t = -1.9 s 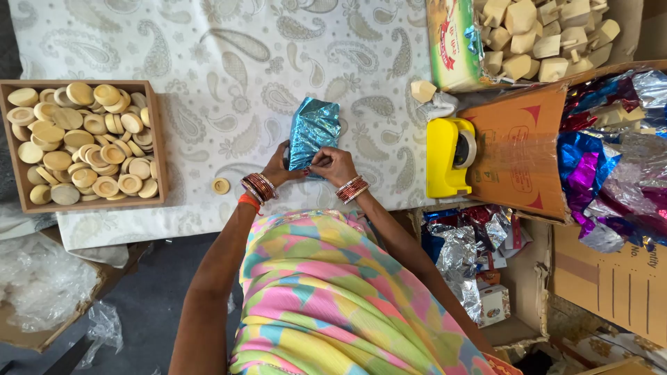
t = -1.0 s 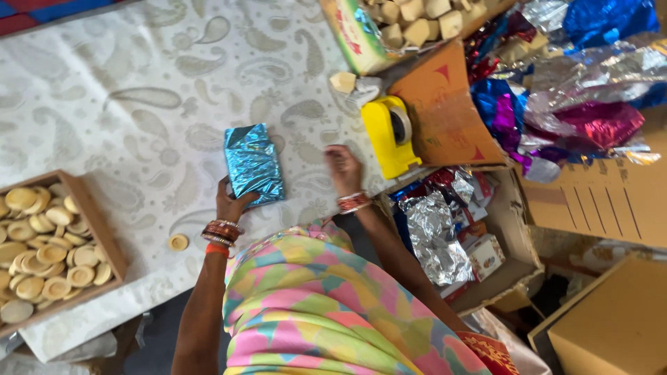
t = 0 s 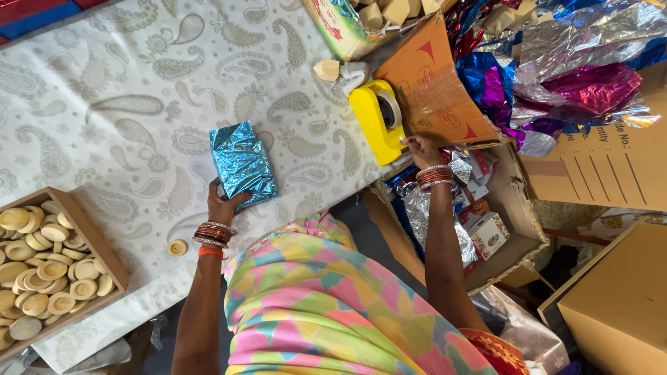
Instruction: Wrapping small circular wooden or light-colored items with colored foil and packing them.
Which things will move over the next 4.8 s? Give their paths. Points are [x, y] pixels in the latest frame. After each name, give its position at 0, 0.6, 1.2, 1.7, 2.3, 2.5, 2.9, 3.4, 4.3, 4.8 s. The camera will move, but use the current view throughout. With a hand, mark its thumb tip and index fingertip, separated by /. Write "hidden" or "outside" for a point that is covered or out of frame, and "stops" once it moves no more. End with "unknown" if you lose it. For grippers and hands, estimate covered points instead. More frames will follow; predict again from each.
piece of clear tape: hidden hidden [406, 156] [403, 154] [405, 152] [403, 152] [386, 178] [298, 198] hidden hidden
left hand: [248, 196]/[227, 178] [248, 196]/[228, 177] [246, 196]/[225, 178] [245, 198]/[225, 179] [246, 197]/[225, 177] [246, 197]/[225, 178] [248, 195]/[227, 176] [251, 193]/[232, 182] [256, 194]/[239, 186] [256, 195]/[241, 186]
right hand: [409, 139]/[403, 139] [408, 141]/[406, 137] [411, 162]/[414, 152] [404, 157]/[410, 154] [406, 157]/[412, 152] [403, 158]/[410, 152] [385, 180]/[389, 172] [300, 205]/[296, 197] [266, 186]/[262, 185] [267, 192]/[260, 185]

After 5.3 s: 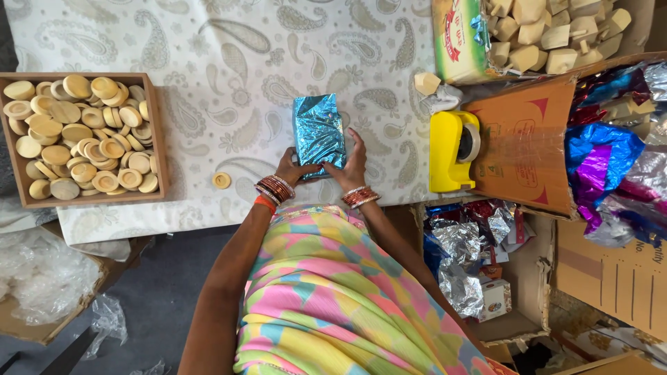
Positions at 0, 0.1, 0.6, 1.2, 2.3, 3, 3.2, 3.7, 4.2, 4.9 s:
small box wrapped in blue foil: [319, 135] [318, 135] [317, 135] [318, 107] [331, 131] [337, 125] [334, 126] [332, 125] [328, 134] [328, 135]
left hand: [317, 166]/[305, 150] [316, 166]/[305, 150] [316, 165]/[305, 150] [322, 145]/[305, 130] [321, 148]/[305, 103] [316, 142]/[309, 118] [321, 147]/[316, 121] [314, 143]/[320, 120] [312, 155]/[318, 134] [320, 160]/[322, 135]
right hand: [324, 162]/[348, 131] [324, 161]/[352, 125] [338, 141]/[356, 124] [305, 139]/[334, 111] [341, 150]/[362, 106] [345, 141]/[367, 121] [345, 143]/[361, 119] [349, 141]/[358, 116] [343, 154]/[342, 128] [340, 158]/[337, 132]

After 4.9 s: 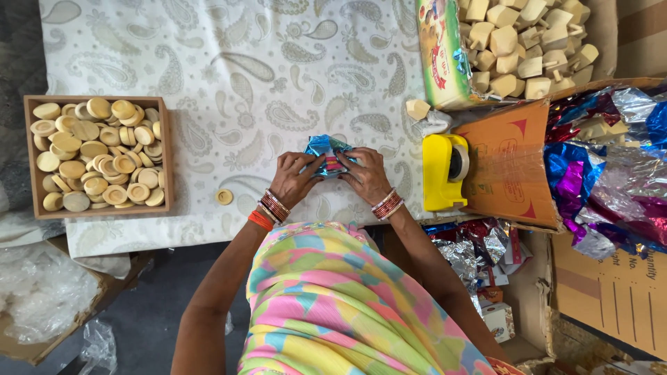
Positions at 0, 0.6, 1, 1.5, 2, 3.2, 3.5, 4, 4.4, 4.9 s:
left hand: [321, 181]/[323, 157] [326, 179]/[335, 155] [325, 168]/[337, 161] [324, 167]/[335, 161] [330, 172]/[334, 161] [326, 165]/[322, 141] [321, 171]/[317, 153] [319, 173]/[311, 164] [318, 173]/[317, 155] [319, 174]/[317, 149]
right hand: [340, 179]/[338, 154] [358, 173]/[350, 147] [359, 165]/[353, 140] [318, 145]/[313, 128] [327, 145]/[315, 139] [328, 161]/[330, 156] [324, 182]/[328, 159] [333, 179]/[336, 144] [330, 182]/[317, 151] [331, 164]/[317, 159]

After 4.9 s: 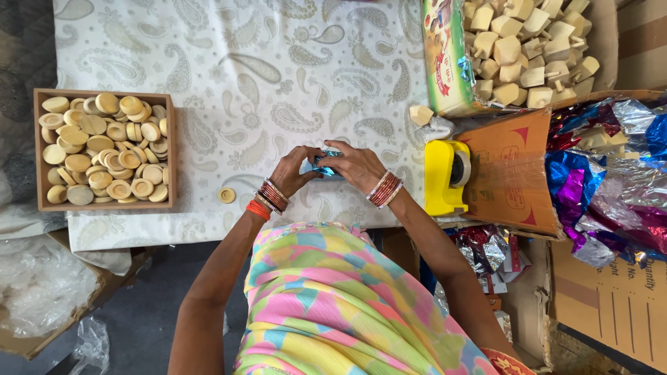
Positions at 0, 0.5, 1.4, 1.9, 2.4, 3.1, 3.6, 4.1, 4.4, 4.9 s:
left hand: [321, 177]/[320, 152] [322, 177]/[323, 155] [318, 175]/[321, 164] [318, 175]/[323, 160] [318, 172]/[324, 156] [319, 173]/[325, 163] [322, 171]/[323, 163] [321, 169]/[317, 165] [321, 169]/[320, 164] [325, 182]/[324, 167]
right hand: [333, 167]/[320, 162] [335, 173]/[326, 168] [350, 183]/[360, 154] [353, 182]/[346, 166] [353, 180]/[344, 171] [357, 180]/[351, 160] [352, 179]/[348, 170] [353, 175]/[351, 168] [352, 170]/[350, 164] [351, 179]/[349, 163]

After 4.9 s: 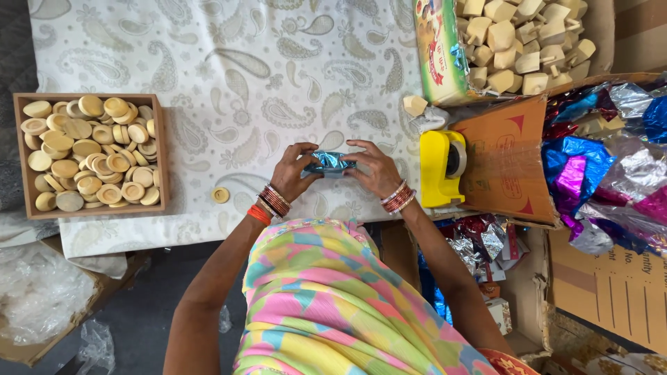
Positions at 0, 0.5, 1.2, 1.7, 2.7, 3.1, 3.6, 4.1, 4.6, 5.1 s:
left hand: [321, 179]/[318, 163] [319, 175]/[321, 168] [318, 171]/[340, 157] [319, 170]/[340, 154] [315, 167]/[341, 160] [313, 168]/[338, 162] stops
right hand: [346, 174]/[344, 159] [347, 177]/[356, 162] [350, 174]/[346, 169] [353, 174]/[344, 168] [351, 174]/[338, 168] [360, 163]/[346, 152] [351, 167]/[347, 160] [347, 168]/[348, 162] stops

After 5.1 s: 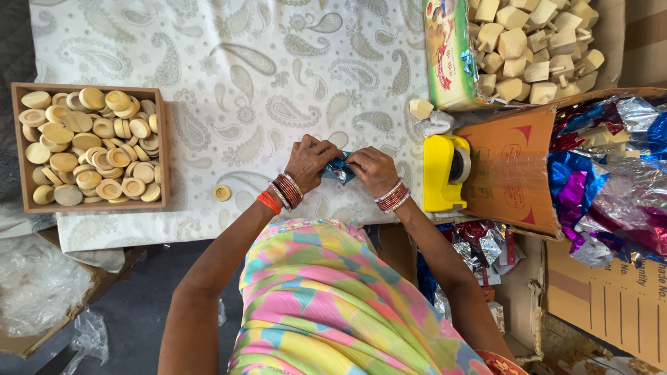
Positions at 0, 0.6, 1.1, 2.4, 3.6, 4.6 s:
left hand: [318, 166]/[340, 156] [320, 166]/[343, 157] [318, 164]/[344, 153] [319, 166]/[343, 151] [313, 174]/[324, 162] [321, 170]/[323, 164]
right hand: [350, 166]/[351, 162] [365, 168]/[358, 152] [366, 182]/[354, 163] [350, 179]/[350, 157] stops

